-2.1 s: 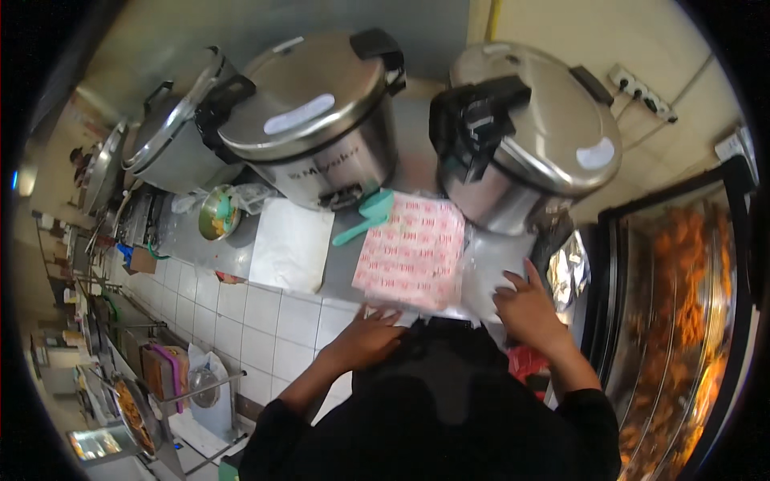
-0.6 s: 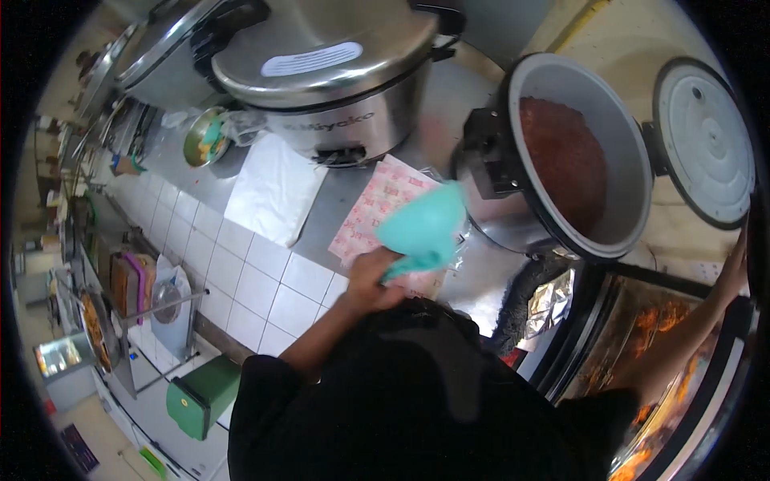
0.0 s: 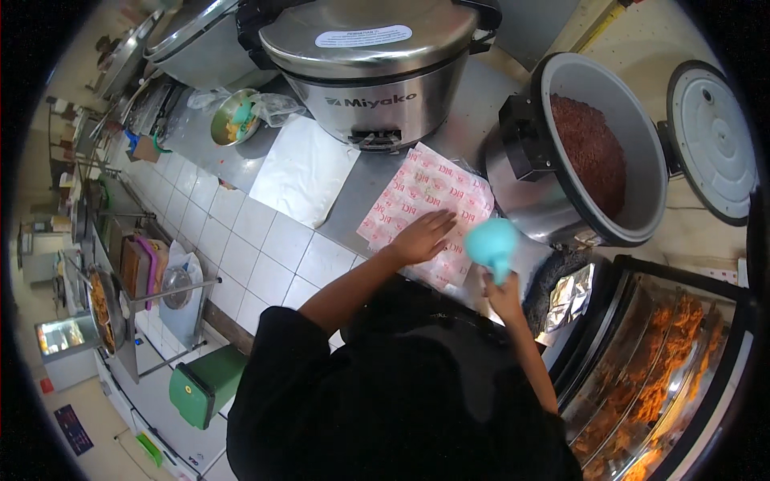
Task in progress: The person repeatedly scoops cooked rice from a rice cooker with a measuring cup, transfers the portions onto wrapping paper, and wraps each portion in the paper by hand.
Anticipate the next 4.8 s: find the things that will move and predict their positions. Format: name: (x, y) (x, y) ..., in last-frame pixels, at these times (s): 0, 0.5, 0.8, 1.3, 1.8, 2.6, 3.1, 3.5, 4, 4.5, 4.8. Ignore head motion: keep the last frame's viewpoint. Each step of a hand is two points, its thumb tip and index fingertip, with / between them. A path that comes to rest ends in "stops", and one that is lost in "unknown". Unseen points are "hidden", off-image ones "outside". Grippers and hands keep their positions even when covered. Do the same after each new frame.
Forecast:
teal measuring cup: (492, 244) (441, 258) (439, 261) (436, 264) (439, 292) (442, 287) (672, 280) (609, 131) (575, 139) (564, 170) (577, 162)
pink printed rice wrapper: (427, 214) (430, 215) (431, 218) (430, 216) (428, 213) (433, 216) (445, 179) stops
left hand: (445, 244)/(454, 221) (383, 198)/(369, 176) (408, 194)/(406, 174) (420, 206)/(421, 182) (428, 267)/(445, 251) (445, 217)/(449, 189) (397, 204)/(399, 214) (519, 210)/(482, 137) (495, 231)/(479, 182) (508, 222)/(513, 198) (500, 231)/(500, 212)
right hand: (485, 268)/(483, 275) (449, 286)/(453, 272) (448, 292)/(451, 273) (449, 294)/(450, 277) (458, 312)/(455, 291) (461, 314)/(457, 293) (608, 286)/(627, 263) (627, 159)/(628, 136) (599, 170)/(600, 150) (590, 199)/(586, 178) (594, 204)/(596, 193)

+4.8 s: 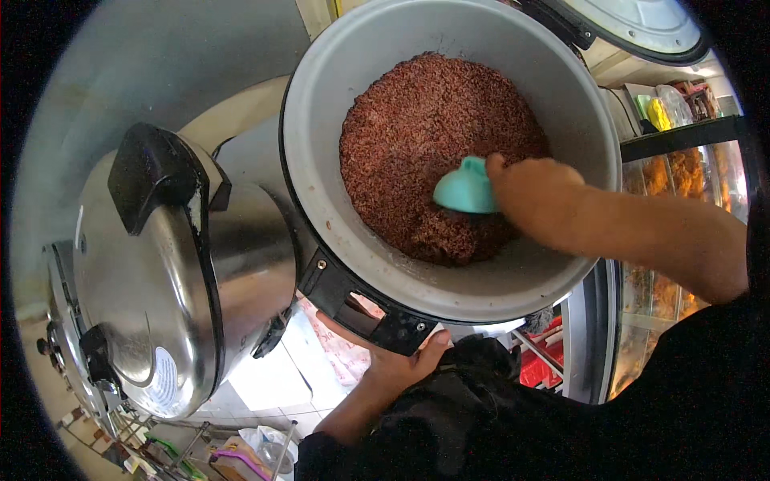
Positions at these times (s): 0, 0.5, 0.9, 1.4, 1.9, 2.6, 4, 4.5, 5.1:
teal measuring cup: (466, 190) (439, 211) (430, 191) (421, 237) (478, 337) (383, 301) (435, 197) stops
pink printed rice wrapper: (340, 346) (340, 346) (340, 346) (340, 346) (340, 346) (340, 346) (378, 329) stops
left hand: (441, 337)/(426, 307) (436, 332)/(429, 314) (423, 331)/(415, 307) (423, 327)/(419, 306) (397, 351)/(356, 331) (402, 348)/(350, 342) (381, 373)/(369, 356) (344, 350)/(348, 353) (358, 294)/(339, 281)
right hand: (524, 195)/(514, 169) (496, 204)/(479, 185) (489, 207)/(474, 188) (501, 251)/(493, 224) (527, 383)/(504, 367) (420, 328)/(390, 310) (446, 323)/(436, 320) (428, 292)/(429, 282) (401, 355)/(386, 341)

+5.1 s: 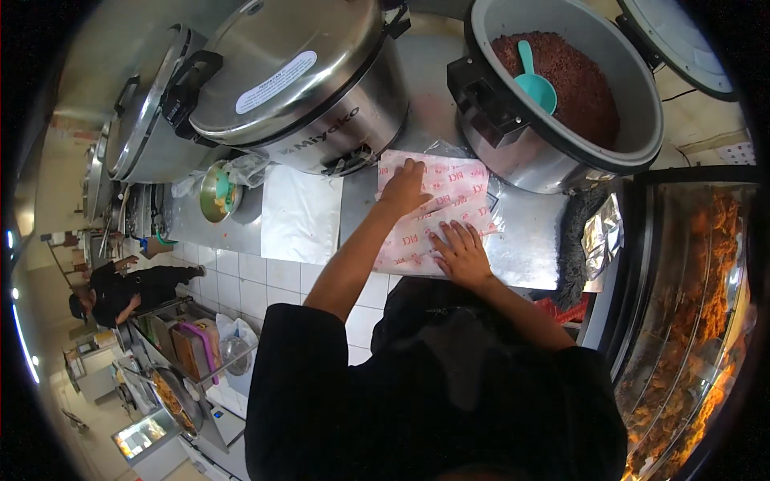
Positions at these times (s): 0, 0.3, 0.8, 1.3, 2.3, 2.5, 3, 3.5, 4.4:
teal measuring cup: (534, 90) (534, 90) (534, 90) (534, 90) (534, 90) (534, 90) (534, 90) (534, 90) (580, 68)
pink printed rice wrapper: (436, 216) (435, 218) (439, 223) (435, 225) (434, 213) (435, 206) (504, 218) (527, 241) (527, 241)
left hand: (427, 189)/(419, 169) (426, 200)/(422, 189) (439, 241)/(441, 221) (415, 251)/(415, 237) (426, 231)/(420, 222) (431, 224)/(429, 221) (491, 242)/(492, 206) (474, 256)/(479, 238) (530, 202)/(459, 118)
right hand: (438, 260)/(434, 235) (439, 258)/(436, 234) (442, 255)/(442, 231) (472, 237)/(467, 226) (446, 229)/(452, 203) (447, 216)/(451, 194) (485, 224)/(512, 195) (581, 251)/(591, 224) (610, 74)/(596, 56)

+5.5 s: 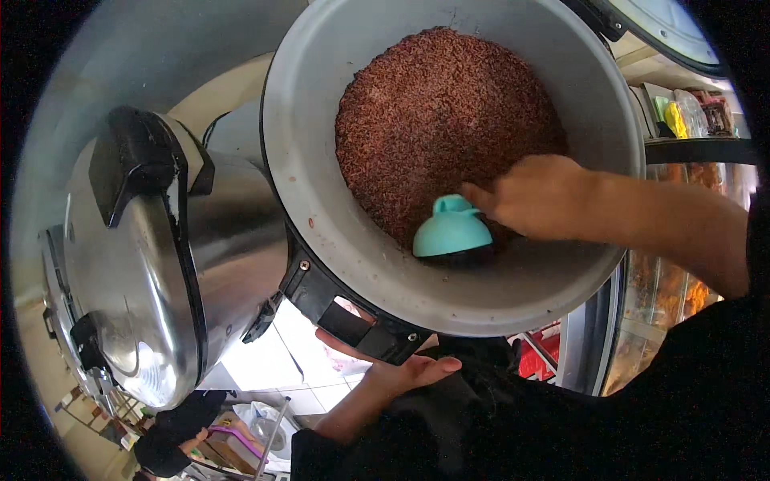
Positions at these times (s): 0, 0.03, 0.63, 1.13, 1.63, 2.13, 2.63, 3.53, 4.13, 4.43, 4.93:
teal measuring cup: (451, 231) (455, 232) (468, 235) (479, 231) (401, 261) (376, 290) (357, 297) (506, 181) stops
pink printed rice wrapper: (345, 358) (345, 358) (345, 358) (345, 358) (345, 358) (345, 358) (345, 358) (345, 358) (353, 362) (371, 349) (356, 328)
left hand: (443, 344)/(441, 320) (444, 345)/(444, 324) (446, 342)/(435, 325) (413, 341)/(353, 305) (390, 336)/(342, 322) unknown
right hand: (505, 206)/(472, 180) (508, 213)/(482, 188) (525, 219)/(497, 191) (557, 320)/(540, 308) (423, 294)/(415, 267) (420, 318)/(381, 309) (411, 339)/(375, 328) (445, 365)/(438, 336) (435, 338)/(423, 328) (435, 320)/(425, 317) (433, 288)/(436, 283)

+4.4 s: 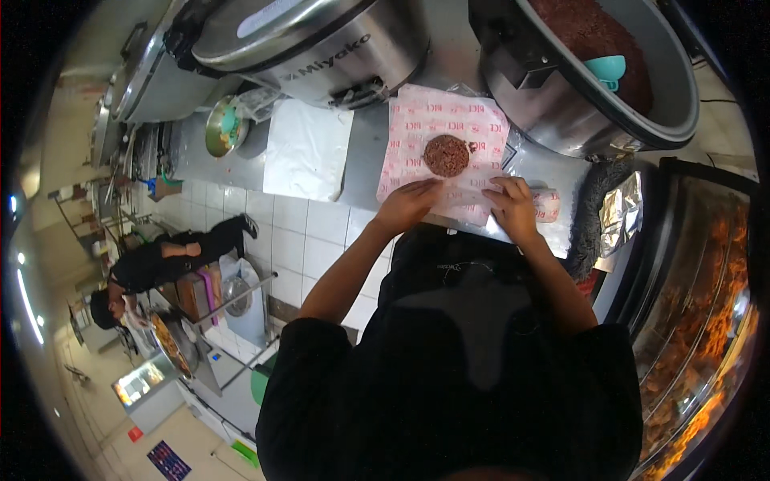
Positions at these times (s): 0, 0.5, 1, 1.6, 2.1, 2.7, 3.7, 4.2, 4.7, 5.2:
pink printed rice wrapper: (445, 156) (431, 155) (420, 176) (443, 168) (426, 176) (431, 162) (435, 132) (526, 207) (540, 191) (543, 187)
left hand: (428, 205)/(438, 189) (387, 165)/(389, 173) (399, 139)/(395, 125) (425, 168)/(431, 160) (418, 207)/(422, 176) (410, 157)/(415, 137) (417, 148)/(422, 133) (497, 236)/(501, 183) (484, 189)/(487, 166) (483, 158)/(491, 146)
right hand: (493, 204)/(487, 192) (505, 175)/(509, 173) (423, 208)/(423, 182) (420, 201)/(423, 176) (451, 200)/(449, 175) (460, 154)/(460, 146) (447, 153)/(463, 128) (505, 207)/(532, 192) (518, 190)/(562, 173) (614, 92)/(599, 82)

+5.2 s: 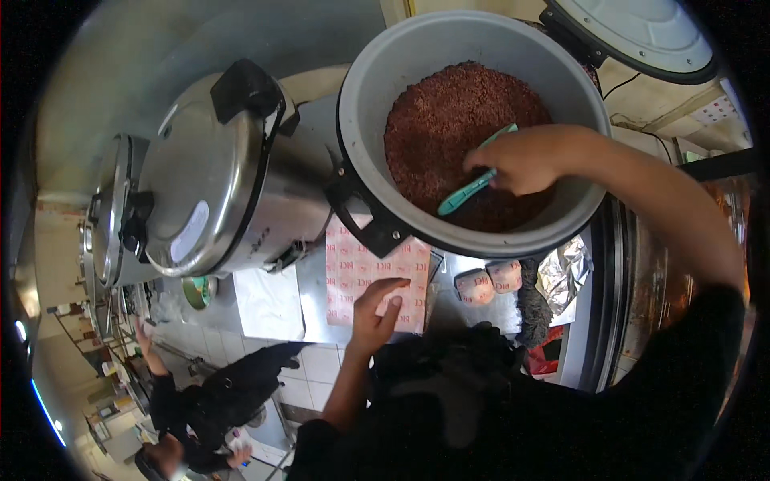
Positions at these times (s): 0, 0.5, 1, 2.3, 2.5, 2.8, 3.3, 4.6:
teal measuring cup: (484, 174) (475, 137) (518, 137) (446, 161) (433, 184) (428, 206) (422, 188) (377, 278)
left hand: (397, 298)/(402, 284) (336, 294)/(350, 273) (433, 292)/(326, 233) (404, 304)/(407, 286) (401, 294)/(397, 283) (408, 266)/(338, 246) (400, 244)/(327, 213) (378, 340)/(361, 307)
right hand: (505, 184)/(489, 176) (529, 151)/(529, 149) (558, 134)/(555, 123) (497, 171)/(497, 167) (475, 191)/(474, 178) (493, 218)/(492, 203) (473, 206)/(476, 196) (416, 307)/(388, 276)

